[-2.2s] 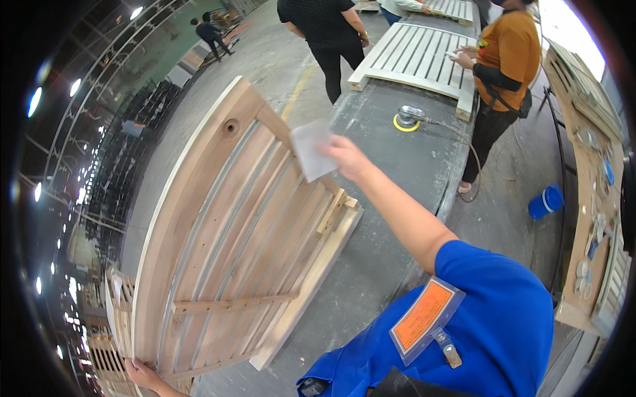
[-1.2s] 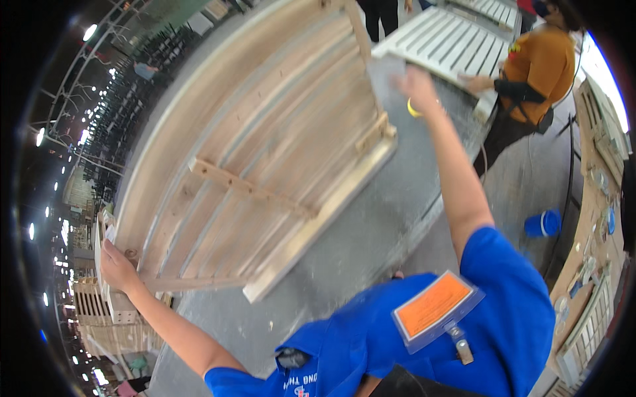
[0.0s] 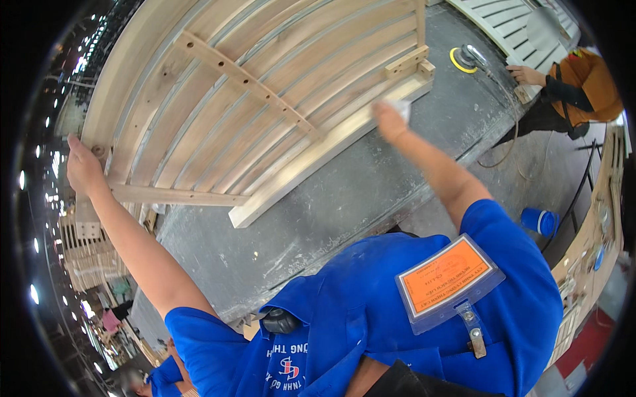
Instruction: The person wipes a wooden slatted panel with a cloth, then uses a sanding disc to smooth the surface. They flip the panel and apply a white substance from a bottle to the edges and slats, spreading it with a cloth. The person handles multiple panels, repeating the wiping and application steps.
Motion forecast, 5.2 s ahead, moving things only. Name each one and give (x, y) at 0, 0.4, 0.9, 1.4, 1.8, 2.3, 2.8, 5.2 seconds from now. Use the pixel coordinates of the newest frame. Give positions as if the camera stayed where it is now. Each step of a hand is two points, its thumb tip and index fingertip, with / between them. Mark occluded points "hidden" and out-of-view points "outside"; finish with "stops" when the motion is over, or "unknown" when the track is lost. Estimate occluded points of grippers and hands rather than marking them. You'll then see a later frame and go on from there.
wooden slatted panel: (253, 87) (256, 88) (257, 86) (254, 87) (257, 89) (269, 103) (232, 138) hidden
gray-white sandpaper sheet: (397, 111) (383, 119) (348, 139) (360, 133) (423, 98) (386, 124) (334, 154) (292, 177)
left hand: (73, 136)/(80, 144) (73, 136)/(82, 144) (73, 137)/(81, 144) (70, 141)/(77, 146) (70, 148)/(77, 153) (75, 126)/(79, 130) (75, 124)/(85, 139) unknown
right hand: (377, 116)/(373, 106) (362, 129)/(356, 118) (342, 146)/(334, 138) (345, 146)/(337, 135) (404, 107)/(397, 95) (363, 134)/(357, 122) (319, 158)/(316, 149) (283, 190)/(277, 177)

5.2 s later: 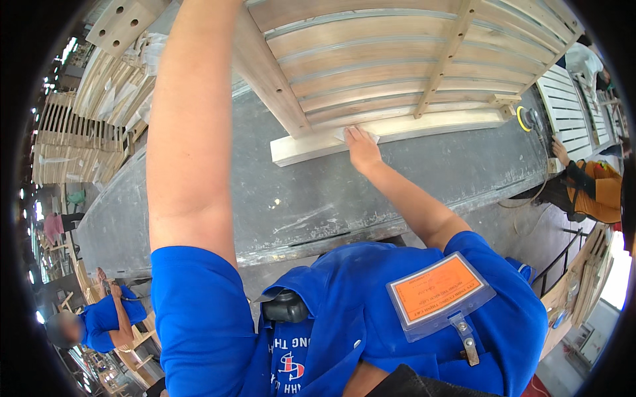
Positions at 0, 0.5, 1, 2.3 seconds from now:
gray-white sandpaper sheet: (360, 137) (335, 144) (357, 139) (408, 134)
right hand: (344, 144)/(341, 129) (331, 152)/(324, 137) (337, 150)/(329, 135) (392, 139)/(391, 125)

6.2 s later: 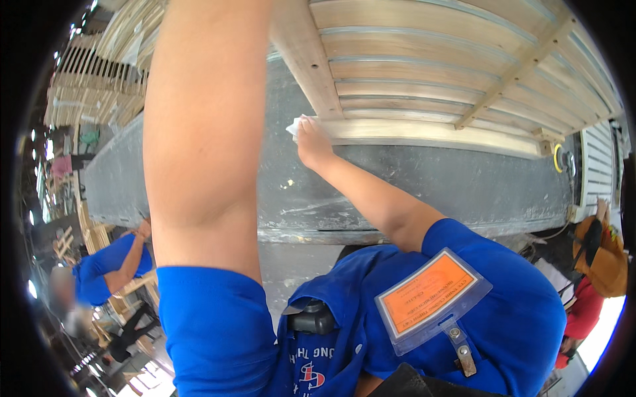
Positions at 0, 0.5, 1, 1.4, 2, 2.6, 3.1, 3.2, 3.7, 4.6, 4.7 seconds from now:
wooden slatted panel: hidden hidden (469, 60) (475, 36) (431, 22) (407, 9) (441, 34) (453, 32) (523, 62) stops
gray-white sandpaper sheet: (298, 128) (318, 133) (375, 137) (418, 137) (503, 148) (483, 140) (553, 161) (567, 155) (584, 124) (588, 129) (588, 129)
right hand: (300, 136)/(298, 122) (314, 145)/(310, 129) (360, 142)/(358, 130) (399, 142)/(401, 124) (493, 142)/(498, 131) (471, 145)/(472, 130) (551, 166)/(556, 157) (565, 156)/(566, 151) (585, 126)/(578, 117) (585, 124)/(581, 121) (585, 124)/(582, 120)

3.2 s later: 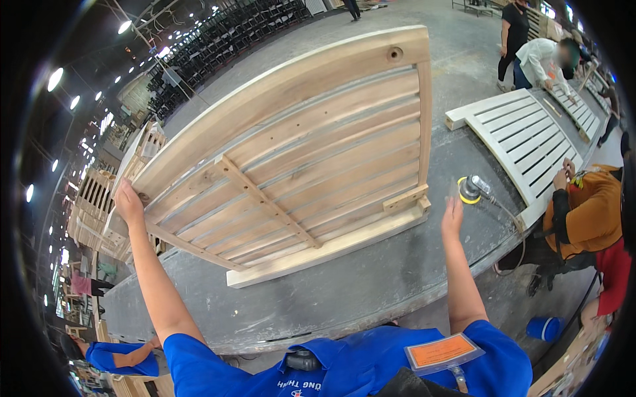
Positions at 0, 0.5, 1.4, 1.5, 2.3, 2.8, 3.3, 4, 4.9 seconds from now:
wooden slatted panel: (283, 184) (271, 199) (261, 209) (262, 207) (283, 194) (292, 188) (258, 226) (179, 312) (181, 313)
gray-white sandpaper sheet: (452, 194) (448, 148) (457, 147) (457, 147) (445, 158) (471, 158) (253, 239) (111, 269) (113, 272)
left hand: (123, 183)/(128, 181) (152, 208)/(126, 209) (120, 232)/(104, 236) (121, 234)/(107, 232) (106, 234)/(101, 231) (108, 241)/(103, 234) (118, 249)/(94, 256) (125, 273)/(108, 280) (125, 273)/(108, 278)
right hand: (448, 197)/(452, 189) (443, 152)/(444, 146) (445, 149)/(451, 145) (444, 148)/(452, 144) (436, 160)/(443, 153) (473, 156)/(472, 139) (272, 251)/(213, 220) (113, 277)/(111, 262) (115, 284)/(114, 270)

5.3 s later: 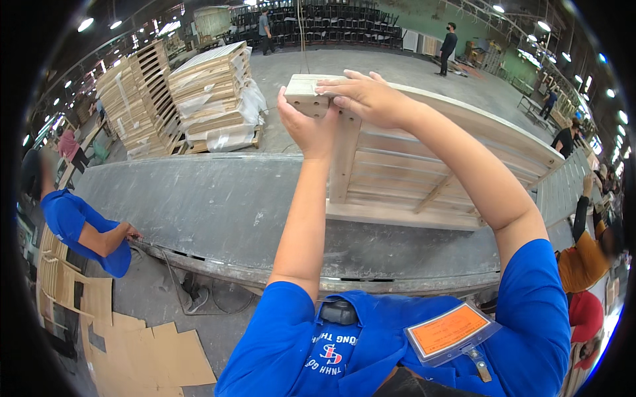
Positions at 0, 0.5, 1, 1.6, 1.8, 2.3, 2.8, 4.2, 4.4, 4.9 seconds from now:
wooden slatted panel: (432, 167) (437, 156) (438, 160) (435, 167) (434, 165) (440, 171) (437, 172) (469, 188) (466, 181) (447, 176)
gray-white sandpaper sheet: (333, 93) (289, 94) (329, 91) (289, 94) (321, 95) (367, 90) (428, 114) (533, 159) (556, 172) (561, 174)
left hand: (337, 99)/(283, 90) (329, 95)/(280, 86) (328, 100)/(271, 89) (321, 107)/(261, 98) (324, 107)/(263, 97) (307, 111)/(273, 95) (301, 114)/(277, 98) (431, 128)/(410, 107) (425, 126)/(399, 115) (382, 93)/(366, 90)
right hand: (322, 100)/(312, 90) (300, 109)/(284, 95) (324, 101)/(317, 94) (293, 104)/(283, 96) (321, 100)/(310, 92) (354, 99)/(351, 88) (394, 112)/(393, 106) (528, 169)/(529, 156) (549, 175)/(549, 164) (554, 170)/(556, 167)

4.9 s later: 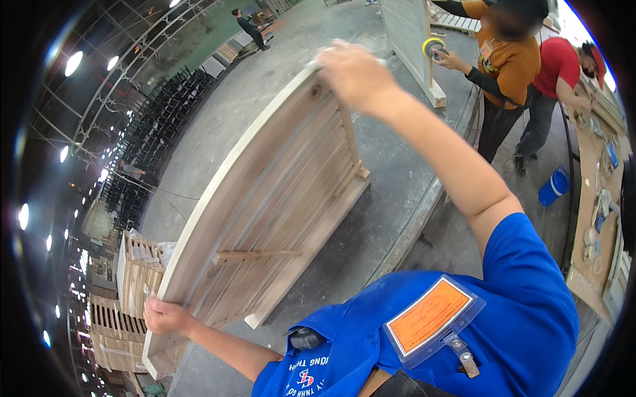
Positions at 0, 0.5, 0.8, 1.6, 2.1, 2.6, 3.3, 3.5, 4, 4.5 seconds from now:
wooden slatted panel: (263, 223) (257, 225) (270, 213) (264, 217) (245, 241) (267, 231) (293, 235) (299, 235) (309, 245) (304, 252)
gray-white sandpaper sheet: (333, 58) (342, 117) (344, 140) (342, 154) (352, 140) (353, 150) (350, 150) (354, 153) (368, 154) (361, 185)
left hand: (149, 300)/(150, 295) (143, 307)/(146, 304) (132, 314)/(133, 311) (127, 315)/(125, 311) (155, 277)/(141, 281) (217, 332)/(222, 323) (246, 315)/(260, 319) (253, 311)/(265, 314) (261, 309)/(263, 318) (337, 307)/(326, 298)
right hand: (317, 73)/(320, 62) (341, 61)/(338, 57) (344, 137)/(335, 135) (339, 156)/(333, 154) (345, 139)/(342, 141) (343, 148)/(343, 152) (343, 151)/(352, 158) (349, 156)/(358, 161) (358, 152)/(372, 153) (359, 181)/(362, 179)

